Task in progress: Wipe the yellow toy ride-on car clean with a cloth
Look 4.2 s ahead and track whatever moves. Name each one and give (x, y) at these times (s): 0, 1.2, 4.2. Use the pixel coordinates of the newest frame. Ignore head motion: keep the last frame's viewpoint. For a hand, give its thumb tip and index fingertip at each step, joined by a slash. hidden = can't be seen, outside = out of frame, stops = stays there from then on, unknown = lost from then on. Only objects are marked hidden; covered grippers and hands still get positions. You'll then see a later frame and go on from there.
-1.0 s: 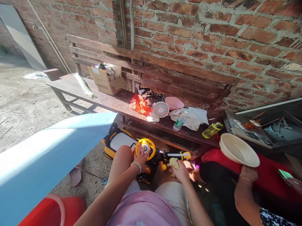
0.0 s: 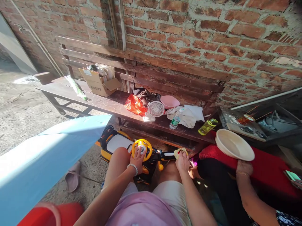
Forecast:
right hand: (181, 158)/(180, 153) (179, 160)/(177, 157) (175, 154)/(176, 147)

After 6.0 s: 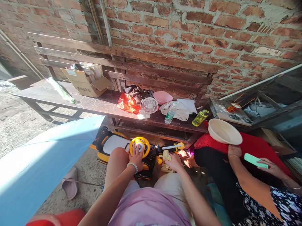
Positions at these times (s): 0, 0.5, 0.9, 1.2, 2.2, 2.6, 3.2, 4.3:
pale yellow cloth: (167, 160) (170, 161) (168, 161) (174, 160) (173, 157) (171, 158) hidden (164, 155)
right hand: (167, 161)/(166, 156) (168, 158)/(168, 151) (169, 160)/(166, 151) (173, 159)/(174, 149) (173, 153)/(174, 151) (170, 155)/(172, 149) unknown

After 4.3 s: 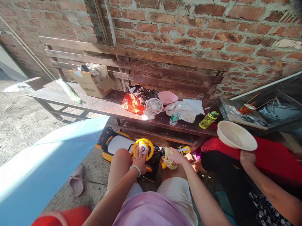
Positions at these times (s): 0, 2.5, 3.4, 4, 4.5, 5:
pale yellow cloth: (169, 158) (168, 150) (168, 148) (165, 148) (165, 143) (176, 145)
left hand: (146, 167)/(147, 149) (144, 168)/(147, 149) (144, 166)/(145, 148) (145, 156)/(145, 145) stops
right hand: (169, 158)/(166, 153) (167, 149)/(169, 148) (169, 152)/(167, 147) (167, 153)/(164, 148) (167, 147)/(167, 143) (178, 148)/(177, 144)

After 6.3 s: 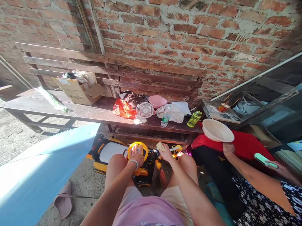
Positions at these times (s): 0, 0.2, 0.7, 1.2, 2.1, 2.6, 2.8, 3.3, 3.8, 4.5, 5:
pale yellow cloth: (160, 147) (160, 147) (160, 147) (160, 147) (160, 149) (169, 149) (160, 152) (174, 147) (167, 152) (172, 152) (164, 154)
left hand: (145, 158)/(143, 146) (142, 159)/(139, 147) (142, 157)/(140, 146) (141, 159)/(140, 147) (144, 158)/(142, 148) (141, 159)/(140, 148) (140, 158)/(139, 148) (138, 164)/(138, 154) stops
right hand: (159, 150)/(159, 146) (159, 150)/(159, 146) (159, 151)/(159, 146) (159, 150)/(158, 146) (161, 152)/(159, 147) (168, 152)/(166, 148) (160, 155)/(158, 150) (171, 151)/(171, 146) (169, 156)/(166, 150) (174, 156)/(171, 148) (167, 159)/(162, 150)

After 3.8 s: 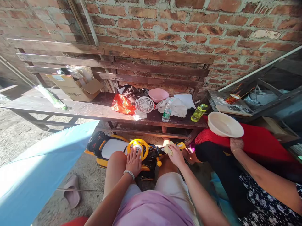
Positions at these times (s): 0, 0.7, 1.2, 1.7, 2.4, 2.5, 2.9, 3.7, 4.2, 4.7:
pale yellow cloth: (168, 148) (174, 148) (165, 150) (181, 147) (181, 150) (181, 153) (181, 146) (179, 150) (170, 146) (170, 143)
right hand: (170, 152)/(167, 146) (176, 152)/(173, 144) (168, 155)/(163, 146) (182, 147)/(181, 138) (181, 156)/(184, 146) (182, 158)/(184, 148) (182, 150)/(184, 141) (178, 154)/(180, 145) (172, 153)/(171, 142) (171, 150)/(170, 139)

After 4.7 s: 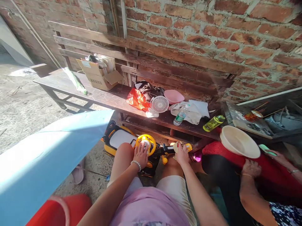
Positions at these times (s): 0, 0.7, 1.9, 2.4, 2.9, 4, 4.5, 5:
pale yellow cloth: (176, 147) (173, 146) (177, 145) (176, 145) (176, 146) (177, 148) (166, 144) (175, 143)
light blue umbrella: (44, 158) (44, 158) (44, 158) (44, 158) (1, 196) (69, 155) stops
left hand: (147, 156)/(147, 145) (147, 156)/(147, 145) (148, 141)/(146, 138) (121, 139)/(115, 134) (105, 123)/(106, 123) (144, 142)/(139, 134) (146, 151)/(145, 140) (146, 151)/(145, 139)
right hand: (177, 154)/(178, 143) (175, 151)/(175, 142) (176, 147)/(178, 139) (175, 149)/(177, 141) (175, 150)/(177, 141) (176, 152)/(178, 143) (166, 143)/(166, 141) (174, 145)/(174, 142)

